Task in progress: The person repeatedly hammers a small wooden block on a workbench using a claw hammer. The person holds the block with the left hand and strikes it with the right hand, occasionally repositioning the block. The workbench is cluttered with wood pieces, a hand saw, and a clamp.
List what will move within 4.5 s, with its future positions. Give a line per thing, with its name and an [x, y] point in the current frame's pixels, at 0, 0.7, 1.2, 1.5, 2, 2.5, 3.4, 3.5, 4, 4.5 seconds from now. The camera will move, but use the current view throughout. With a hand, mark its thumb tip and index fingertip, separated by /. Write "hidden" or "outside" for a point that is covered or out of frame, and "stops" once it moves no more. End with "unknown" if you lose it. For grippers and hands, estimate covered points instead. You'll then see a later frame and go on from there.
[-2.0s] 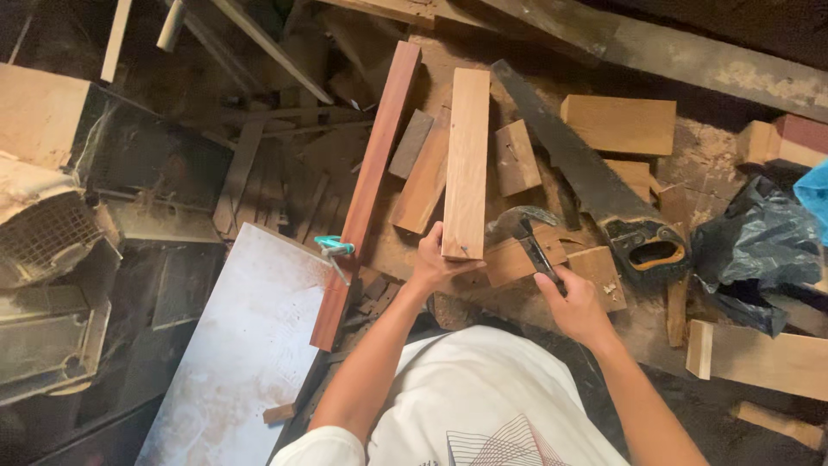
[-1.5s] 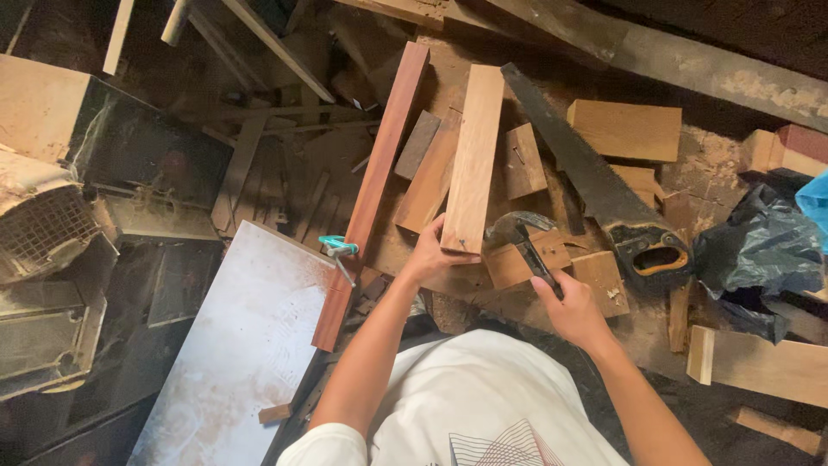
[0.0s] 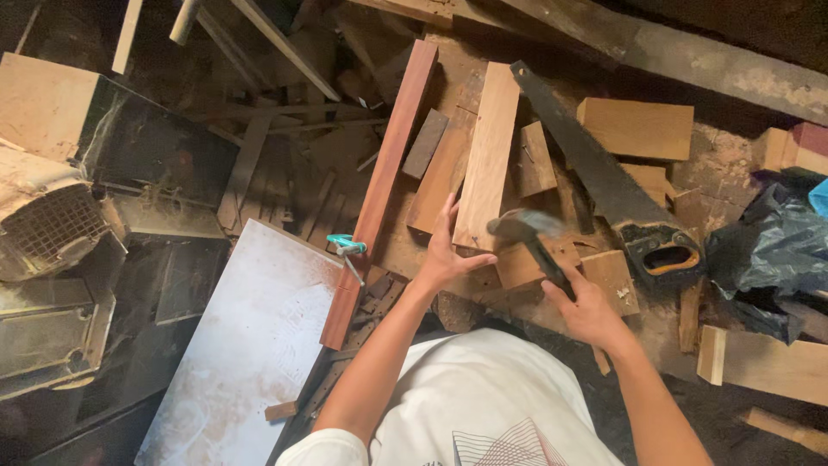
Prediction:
claw hammer with black handle: [542, 255] [523, 262] [527, 269] [520, 274] [533, 263] [553, 268] [570, 266] [549, 269] [523, 262] [528, 265]
right hand: [544, 287]/[546, 271] [532, 287]/[537, 279] [532, 293]/[540, 278] [525, 298]/[534, 279] [537, 290]/[545, 274] [551, 294]/[561, 287] [560, 292]/[567, 283] [541, 294]/[550, 292] [532, 284]/[542, 272] [532, 290]/[543, 278]

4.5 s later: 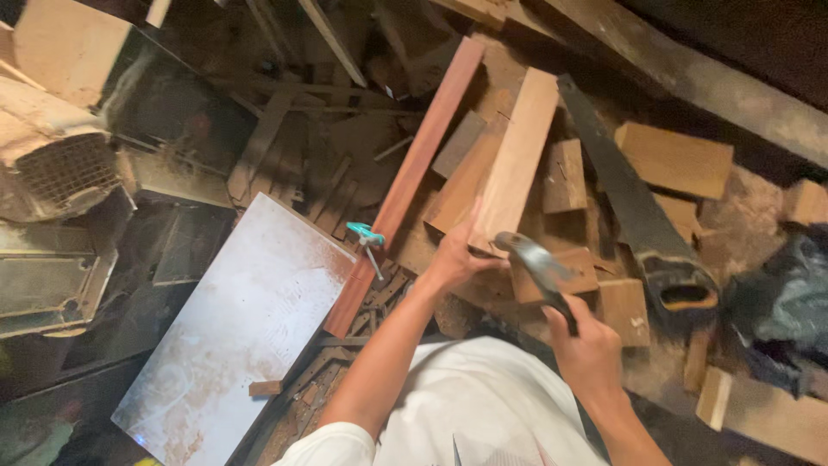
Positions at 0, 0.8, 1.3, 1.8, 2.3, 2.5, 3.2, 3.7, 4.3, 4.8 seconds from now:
claw hammer with black handle: [547, 283] [543, 275] [555, 261] [550, 272] [552, 291] [583, 274] [553, 273] [560, 277] [529, 255] [557, 259]
long pale wooden block: [516, 160] [515, 158] [520, 171] [522, 173] [520, 180] [517, 179] [516, 172] [499, 187] [512, 180] [517, 173]
left hand: [506, 267]/[478, 196] [504, 263]/[477, 194] [507, 274]/[487, 199] [504, 278]/[491, 204] [500, 280]/[496, 244] [501, 284]/[490, 246] [493, 270]/[464, 222] [464, 262]/[442, 240] [478, 255]/[449, 235] [485, 249]/[454, 233]
right hand: [549, 310]/[560, 299] [546, 304]/[553, 295] [557, 286]/[567, 274] [551, 300]/[558, 294] [552, 313]/[558, 304] [576, 306]/[582, 302] [546, 312]/[555, 300] [553, 313]/[568, 302] [550, 289]/[554, 275] [568, 288]/[572, 269]

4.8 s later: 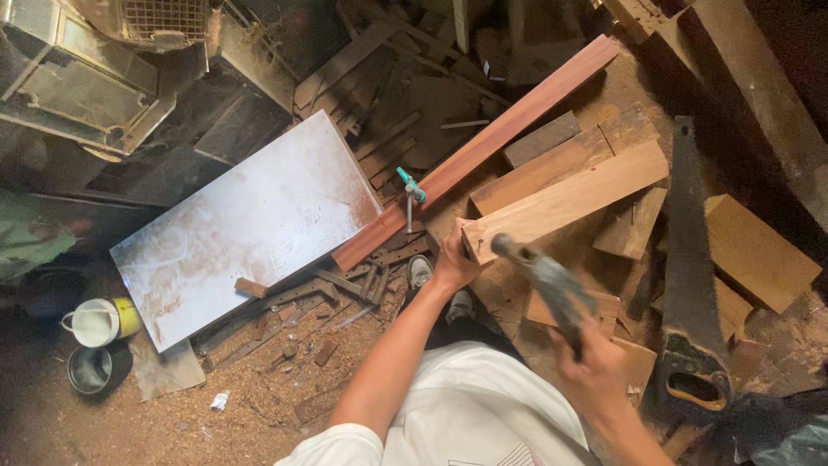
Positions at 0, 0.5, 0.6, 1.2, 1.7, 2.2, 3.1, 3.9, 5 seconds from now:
claw hammer with black handle: [559, 298] [550, 291] [542, 279] [571, 288] [584, 287] [581, 281] [573, 272] [565, 261] [564, 258]
left hand: [497, 256]/[475, 227] [493, 260]/[475, 227] [490, 258]/[473, 228] [491, 259]/[472, 230] [490, 255]/[470, 228] [488, 256]/[469, 228] [483, 247]/[466, 228] stops
right hand: [554, 330]/[568, 314] [552, 327]/[567, 307] [551, 327]/[560, 311] [572, 331]/[579, 311] [574, 329]/[586, 310] [568, 322]/[580, 305] [567, 314]/[578, 299] [571, 302]/[582, 300] [556, 293]/[567, 295]

